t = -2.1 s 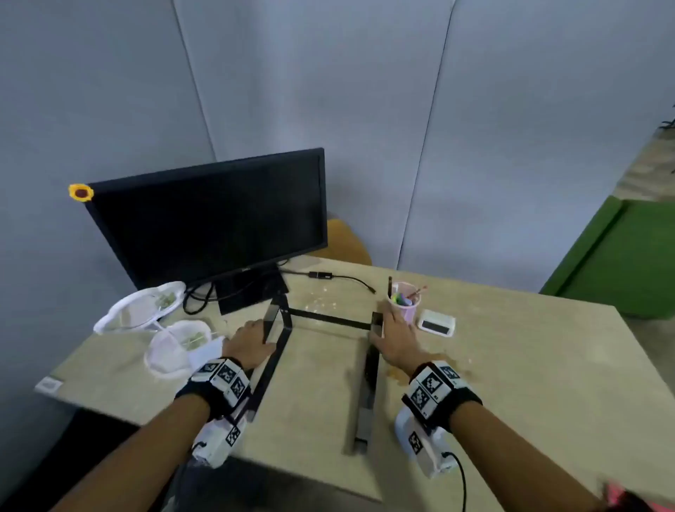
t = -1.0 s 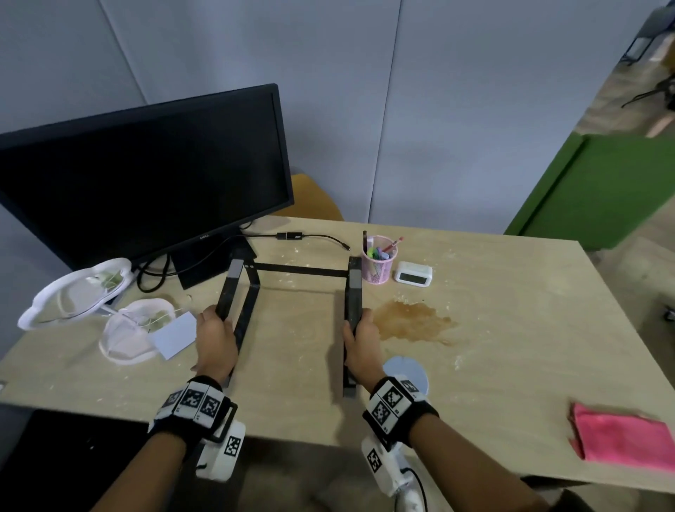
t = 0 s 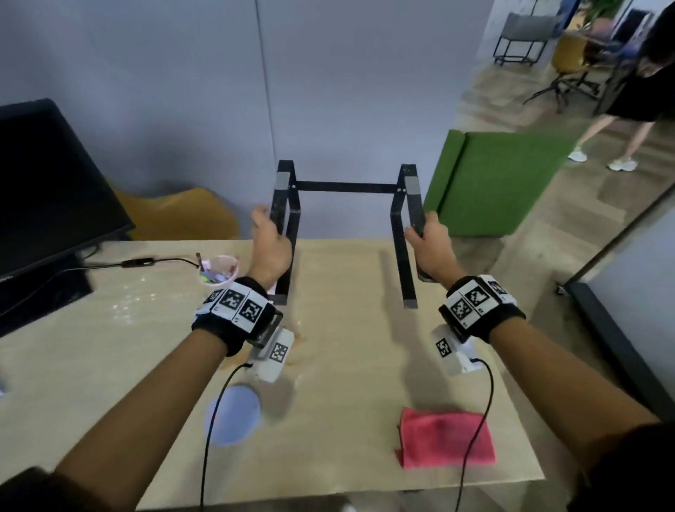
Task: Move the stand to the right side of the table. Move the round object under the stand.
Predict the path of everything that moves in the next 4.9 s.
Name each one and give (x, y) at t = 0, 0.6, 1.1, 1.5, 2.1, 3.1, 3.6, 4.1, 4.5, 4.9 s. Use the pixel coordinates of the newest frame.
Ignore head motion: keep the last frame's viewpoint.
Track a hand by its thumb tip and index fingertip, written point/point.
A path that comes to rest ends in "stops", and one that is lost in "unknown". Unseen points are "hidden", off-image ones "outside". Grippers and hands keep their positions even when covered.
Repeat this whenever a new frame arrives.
black metal laptop stand: (346, 216) (428, 264) (428, 271) stops
round light blue disc: (233, 414) (233, 414) (233, 414) (233, 414) (237, 412) (282, 388) (384, 361) (438, 310) stops
left hand: (276, 241)/(271, 213) (379, 280)/(371, 254) (385, 289)/(374, 268) (321, 327)/(308, 313) (247, 441)/(225, 386) (282, 372)/(278, 367) (349, 384)/(345, 351) (367, 397)/(370, 348) (368, 398)/(370, 348) (366, 391)/(366, 347)
right hand: (409, 227)/(417, 227) (481, 276)/(490, 279) (481, 280)/(488, 283) (450, 283)/(469, 270) (347, 400)/(373, 368) (315, 363)/(320, 355) (391, 353)/(396, 352) (447, 317)/(449, 317) (444, 323)/(457, 317) (383, 362)/(397, 335)

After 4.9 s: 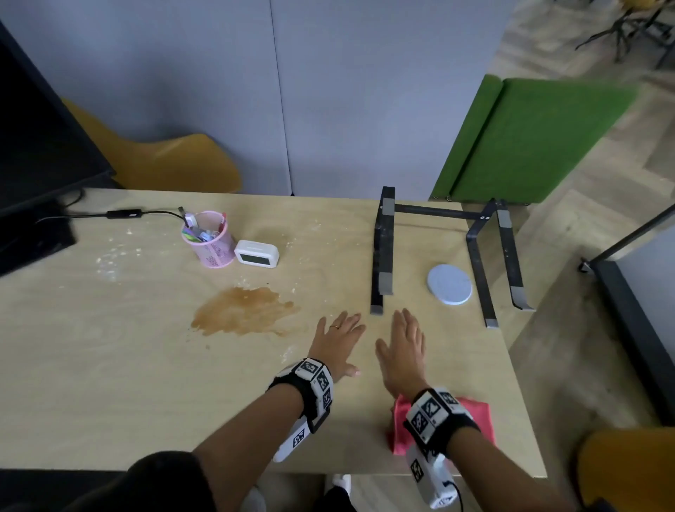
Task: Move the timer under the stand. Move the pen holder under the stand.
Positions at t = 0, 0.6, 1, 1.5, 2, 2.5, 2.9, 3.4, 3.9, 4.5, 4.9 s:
white digital timer: (256, 253) (256, 253) (271, 257) (332, 318) (409, 332) (462, 320) stops
pink pen holder with pens: (210, 240) (210, 240) (210, 240) (210, 240) (210, 240) (210, 240) (210, 240) (210, 240) (212, 239) (262, 191) (393, 183)
left hand: (359, 369)/(363, 322) (256, 261)/(262, 235) (258, 265)/(265, 246) (324, 314)/(332, 305) (375, 374)/(375, 320) (365, 399)/(371, 342) (364, 399)/(371, 342) (258, 288)/(230, 257) (225, 238)/(175, 207) (277, 192)/(237, 150) (413, 186)/(380, 118)
right hand: (381, 340)/(399, 311) (355, 358)/(373, 330) (356, 360)/(374, 329) (337, 333)/(350, 302) (414, 346)/(421, 333) (467, 334)/(476, 322) (420, 337)/(433, 310) (346, 365)/(363, 329) (344, 355)/(358, 329) (405, 345)/(419, 324) (387, 220)/(436, 172)

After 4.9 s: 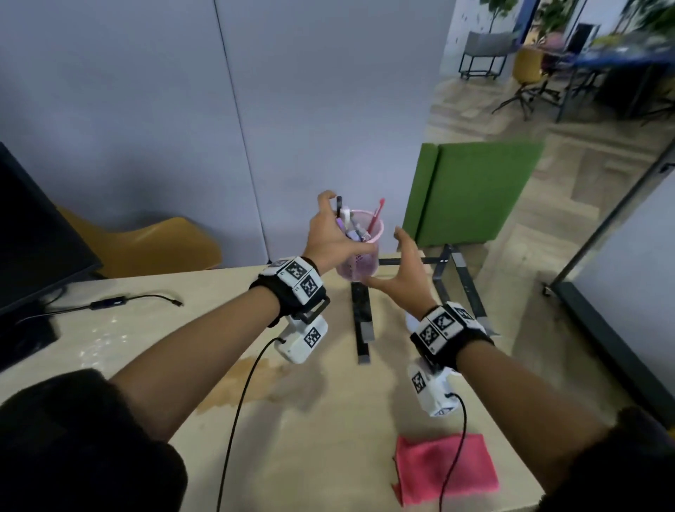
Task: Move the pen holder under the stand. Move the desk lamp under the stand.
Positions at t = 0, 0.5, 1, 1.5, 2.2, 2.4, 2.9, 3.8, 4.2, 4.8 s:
pink pen holder with pens: (359, 245) (407, 259) (392, 280) (388, 290) stops
white mirror-style desk lamp: outside outside outside outside outside outside outside outside outside (35, 347)
white paper tag: outside outside outside outside outside outside outside outside outside (21, 470)
left hand: (375, 246)/(340, 197) (392, 294)/(345, 248) (353, 419)/(331, 344) (350, 420)/(331, 343) (229, 440)/(220, 407) (90, 504)/(80, 477) outside outside outside (5, 352)/(13, 361)
right hand: (359, 276)/(392, 231) (381, 267)/(411, 241) (375, 284)/(397, 268) (366, 293)/(391, 283) (315, 327)/(308, 308) (198, 404)/(202, 386) outside outside outside outside

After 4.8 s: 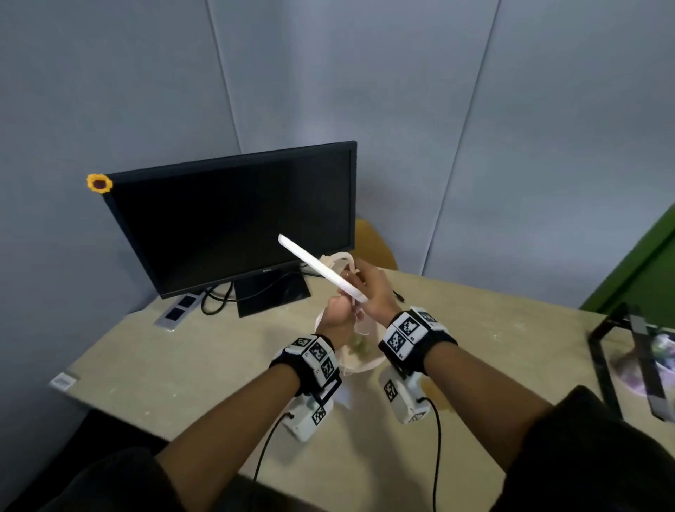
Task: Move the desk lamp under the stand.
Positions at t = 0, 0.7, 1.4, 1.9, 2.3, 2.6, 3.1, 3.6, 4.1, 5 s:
white mirror-style desk lamp: (343, 301) (501, 288) (573, 298) (567, 302) stops
white paper tag: (343, 395) (468, 374) (544, 377) (541, 357) (539, 359) (532, 360) (529, 355) (545, 314) (542, 316) (551, 324)
left hand: (347, 299)/(360, 309) (476, 287)/(487, 285) (559, 286)/(562, 287) (574, 297)/(551, 277) (576, 301)/(556, 278) (570, 303)/(544, 277) (507, 316)/(499, 302) (461, 343)/(455, 327) stops
right hand: (342, 274)/(342, 278) (505, 262)/(498, 267) (572, 279)/(562, 283) (567, 286)/(571, 288) (583, 321)/(590, 312) (528, 348)/(542, 336) (545, 344)/(551, 338) (567, 314)/(574, 315) (548, 334)/(551, 335) (558, 347)/(564, 352)

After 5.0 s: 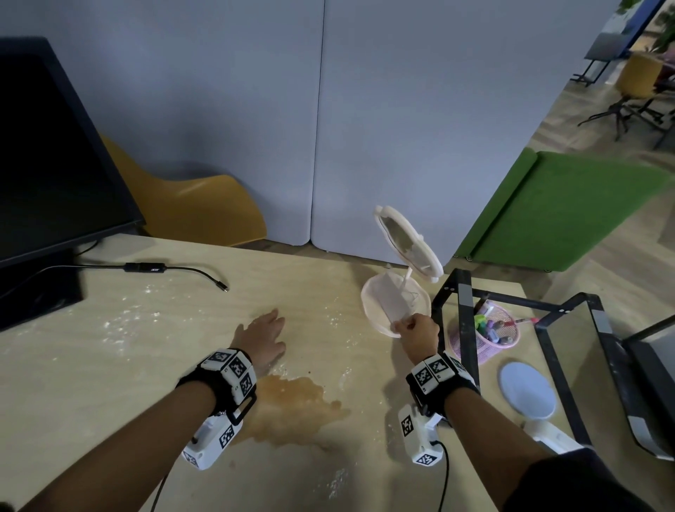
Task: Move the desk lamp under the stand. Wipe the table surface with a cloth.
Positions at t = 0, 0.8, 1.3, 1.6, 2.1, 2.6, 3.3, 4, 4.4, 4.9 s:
pink cloth: hidden outside outside outside outside outside (407, 474) (352, 402) (364, 401) (374, 405)
left hand: (283, 343)/(283, 316) outside/(263, 501) outside outside outside outside/(182, 467) (167, 457)/(190, 386) (173, 454)/(193, 382) (174, 453)/(193, 379) (179, 452)/(197, 369)
right hand: (395, 325)/(403, 329) outside/(408, 493) outside outside outside outside/(428, 490) (380, 466)/(418, 453) (331, 394)/(359, 376) (378, 392)/(366, 378) (352, 393)/(374, 372)

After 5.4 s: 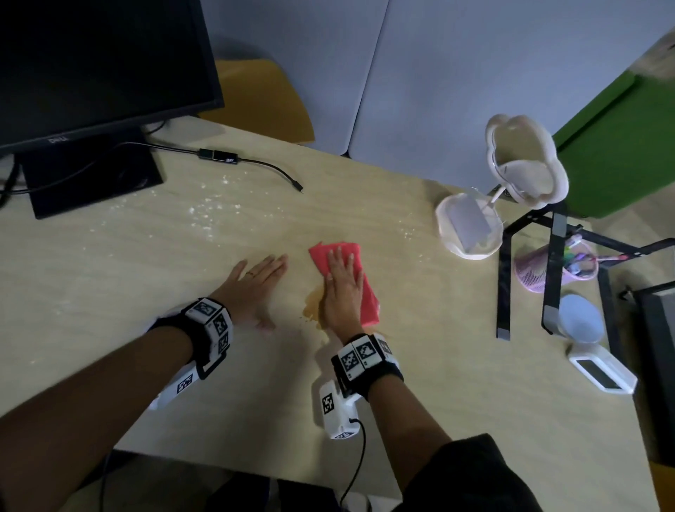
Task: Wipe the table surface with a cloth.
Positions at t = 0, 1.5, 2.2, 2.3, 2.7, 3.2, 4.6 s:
pink cloth: (347, 281) (393, 353) (320, 347) (322, 351) (407, 377) (405, 426) (346, 403)
left hand: (274, 329)/(284, 261) (269, 334)/(281, 265) (270, 335)/(283, 265) (270, 335)/(282, 265) (270, 333)/(284, 266) (255, 404)/(288, 310) (254, 404)/(287, 309)
right hand: (332, 272)/(333, 247) (373, 347)/(384, 315) (306, 353)/(287, 326) (309, 359)/(287, 345) (395, 386)/(377, 364) (388, 419)/(405, 380) (325, 416)/(338, 362)

